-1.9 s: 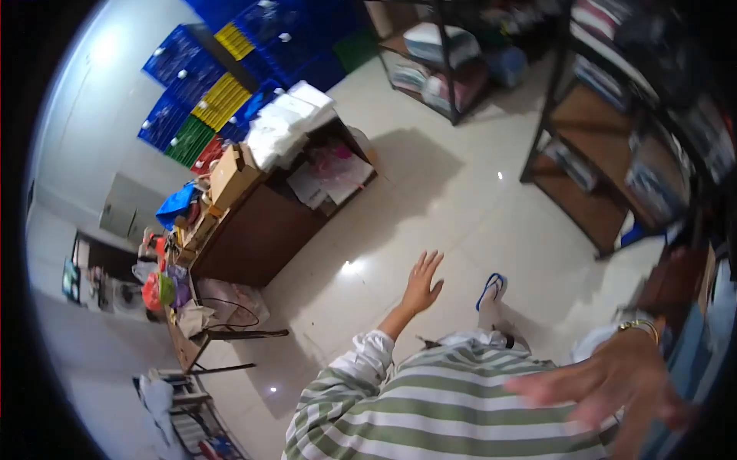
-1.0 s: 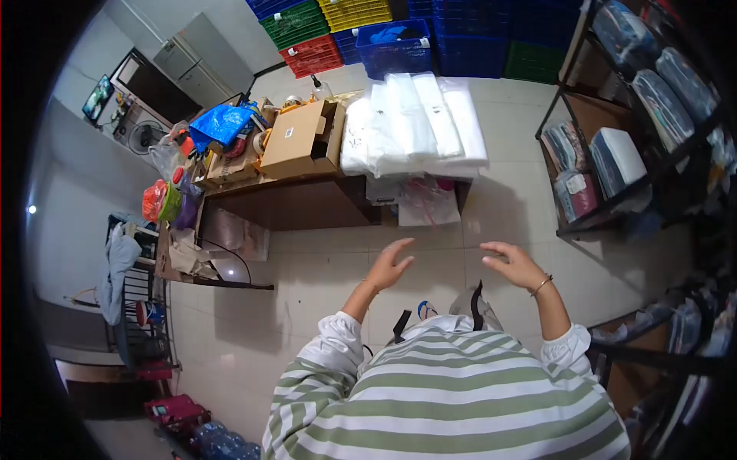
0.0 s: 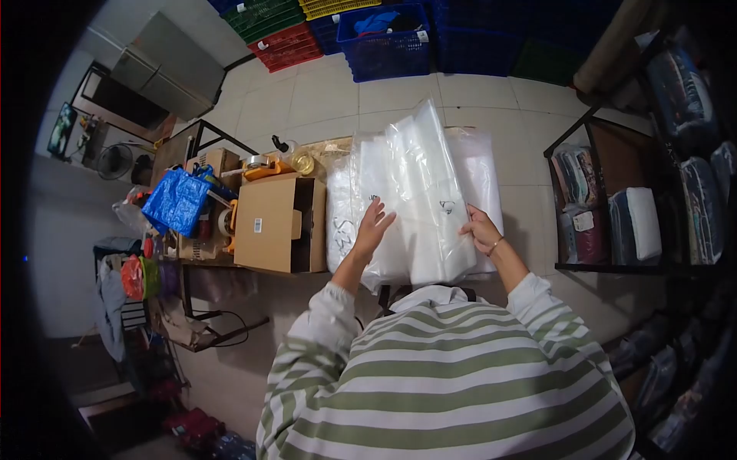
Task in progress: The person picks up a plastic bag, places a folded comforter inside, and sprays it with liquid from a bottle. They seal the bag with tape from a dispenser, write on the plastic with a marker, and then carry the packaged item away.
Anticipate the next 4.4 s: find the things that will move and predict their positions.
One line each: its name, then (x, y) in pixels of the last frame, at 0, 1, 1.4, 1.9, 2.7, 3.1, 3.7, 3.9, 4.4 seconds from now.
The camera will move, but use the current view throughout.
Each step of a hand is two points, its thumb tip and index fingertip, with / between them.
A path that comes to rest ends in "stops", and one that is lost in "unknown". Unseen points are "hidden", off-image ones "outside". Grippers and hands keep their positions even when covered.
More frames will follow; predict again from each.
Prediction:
large translucent plastic bag: hidden hidden (471, 147) (485, 125) hidden (680, 359) outside outside outside
pack of clear plastic bags: (432, 190) (461, 158) (460, 179) (466, 172) (443, 196) (460, 206) stops
left hand: (394, 215)/(379, 199) (440, 165)/(429, 144) (433, 201)/(428, 191) (435, 218)/(425, 193) (421, 215)/(408, 211) (532, 326)/(556, 287) outside outside outside
right hand: (461, 233)/(451, 209) (498, 188)/(504, 162) (533, 204)/(519, 146) (487, 70)/(495, 67) unknown

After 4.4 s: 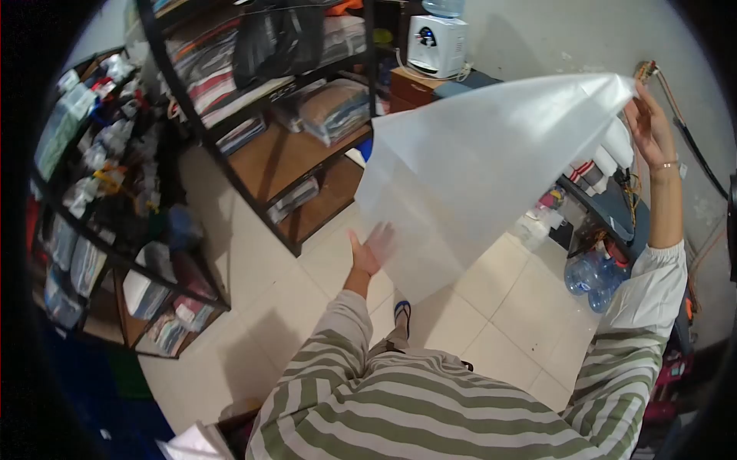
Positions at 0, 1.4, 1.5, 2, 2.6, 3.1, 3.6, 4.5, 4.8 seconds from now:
large translucent plastic bag: (472, 172) (579, 213) (578, 213) (567, 203) (585, 176) (534, 83) (544, 47) (597, 97) (581, 109)
left hand: (366, 228)/(387, 222) (558, 199)/(548, 207) (529, 195)/(521, 204) (550, 166)/(553, 162) (582, 115)/(585, 121) (505, 1)/outside outside (563, 90)/(561, 83) (542, 113)/(545, 109)
right hand: (639, 84)/(628, 83) (614, 212)/(611, 217) (626, 209)/(624, 214) (605, 178)/(607, 180) (588, 188)/(584, 185) (586, 127)/(580, 122) (589, 92)/(581, 91) (621, 122)/(626, 117) (611, 155)/(616, 152)

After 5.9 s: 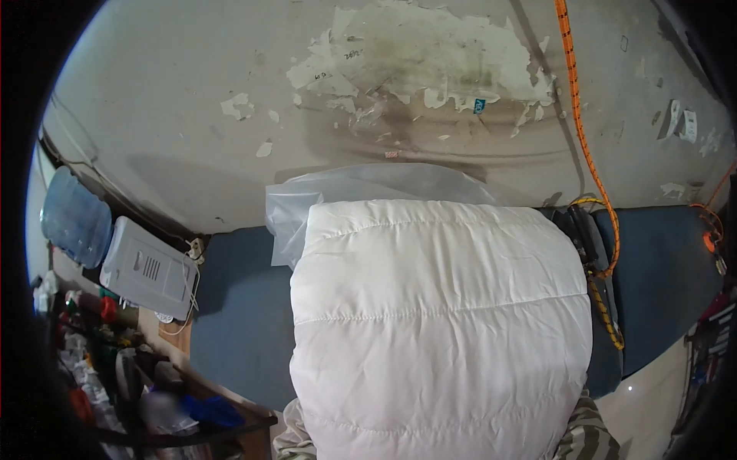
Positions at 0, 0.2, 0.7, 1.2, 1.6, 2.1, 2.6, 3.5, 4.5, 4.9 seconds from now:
large translucent plastic bag: (380, 184) (381, 183) (377, 184) (311, 190) (329, 223) (395, 234) (376, 253) (374, 256) (393, 254) (409, 261)
folded white and striped comforter: (438, 322) (438, 322) (438, 322) (422, 335) (412, 363) (430, 345) (446, 366) (429, 350) (422, 351) (429, 343)
left hand: (335, 341)/(336, 330) (339, 340)/(340, 330) (335, 332)/(335, 325) (308, 219)/(307, 214) (329, 269)/(314, 259) (340, 306)/(335, 290) outside (320, 352)/(324, 330) (321, 343)/(308, 338) (331, 346)/(315, 341)
right hand: (565, 348)/(572, 333) (566, 350)/(573, 336) (575, 325)/(578, 311) (339, 224)/(335, 165) (338, 244)/(315, 192) (536, 291)/(545, 275) outside (305, 384)/(309, 346) (514, 285)/(511, 285) (516, 306)/(515, 307)

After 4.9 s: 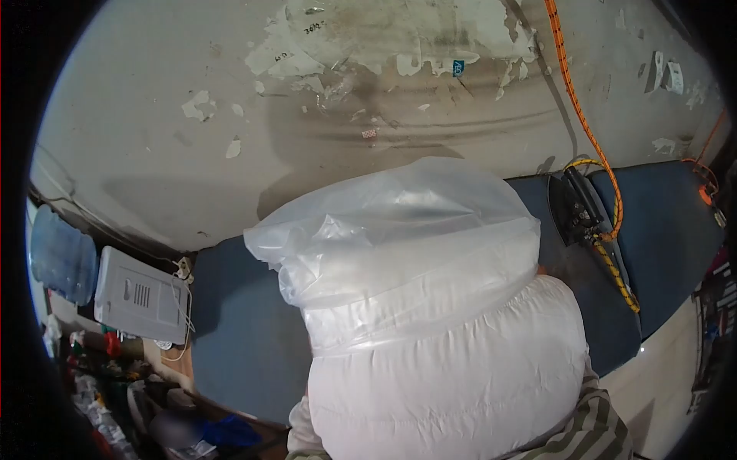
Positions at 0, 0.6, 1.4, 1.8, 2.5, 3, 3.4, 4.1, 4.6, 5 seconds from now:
large translucent plastic bag: (403, 247) (405, 249) (397, 238) (400, 251) (423, 295) (425, 305) (423, 309) (429, 322) (444, 356) (433, 317)
folded white and striped comforter: (438, 333) (440, 338) (461, 330) (455, 340) (449, 333) (428, 333) (414, 338) (431, 336) (447, 338) (435, 301)
left hand: (332, 352)/(314, 349) (334, 362)/(316, 355) (314, 352)/(315, 348) (302, 379)/(308, 370) outside/(329, 459) (318, 389)/(322, 391) (330, 406)/(331, 408) outside outside outside
right hand: (526, 282)/(525, 282) (541, 314)/(539, 312) (565, 317)/(551, 313) (559, 331)/(550, 298) (553, 403)/(563, 399) (535, 320)/(535, 316) (526, 378)/(528, 371) (560, 412)/(548, 411) outside (583, 417)/(591, 409)

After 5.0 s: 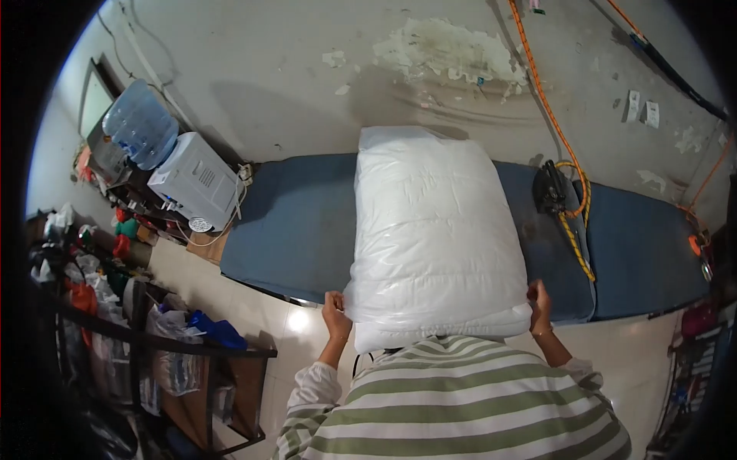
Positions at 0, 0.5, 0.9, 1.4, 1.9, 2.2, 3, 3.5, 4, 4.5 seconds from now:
large translucent plastic bag: (435, 230) (434, 231) (437, 225) (445, 261) (470, 162) (470, 101) (461, 102) (454, 126) stops
folded white and striped comforter: (438, 242) (436, 243) (442, 242) (446, 185) (466, 116) (468, 97) (459, 119) (452, 143) stops
left hand: (343, 302)/(343, 299) (366, 333)/(366, 332) (353, 314)/(356, 310) (300, 160)/(311, 166) outside outside outside (361, 30)/(349, 13) (549, 369)/(558, 370) (500, 452)/(498, 446)
right hand: (526, 294)/(532, 292) (521, 305)/(522, 304) (525, 298)/(521, 297) (575, 143)/(561, 144) (602, 32)/(600, 38) (615, 0)/(624, 15) outside (608, 104)/(598, 111) (518, 439)/(516, 434) outside

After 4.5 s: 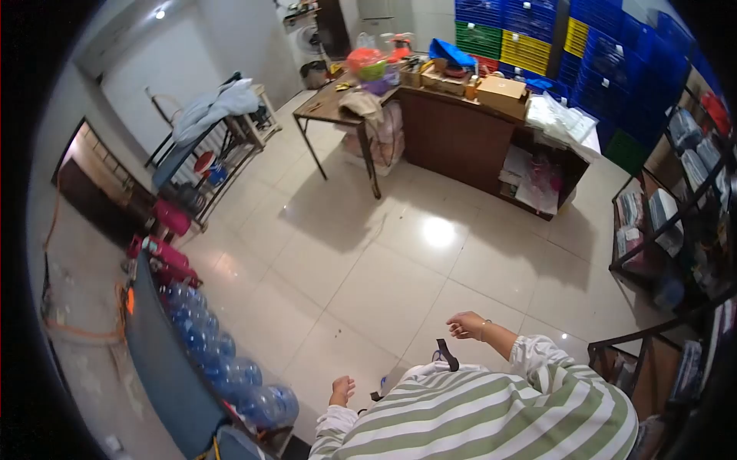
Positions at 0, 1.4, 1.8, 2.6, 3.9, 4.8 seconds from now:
orange tape dispenser: (472, 87) (468, 70) (463, 64) (413, 122) (181, 418) outside
left hand: (346, 375)/(348, 375) (375, 182)/(375, 189) (384, 171)/(384, 176) (348, 259)/(348, 264) (254, 423)/(253, 420) (193, 395)/(195, 392)
right hand: (448, 321)/(447, 324) (466, 94)/(477, 97) (464, 89)/(473, 88) (423, 143)/(430, 136) (194, 409)/(186, 405) (176, 416)/(178, 420)

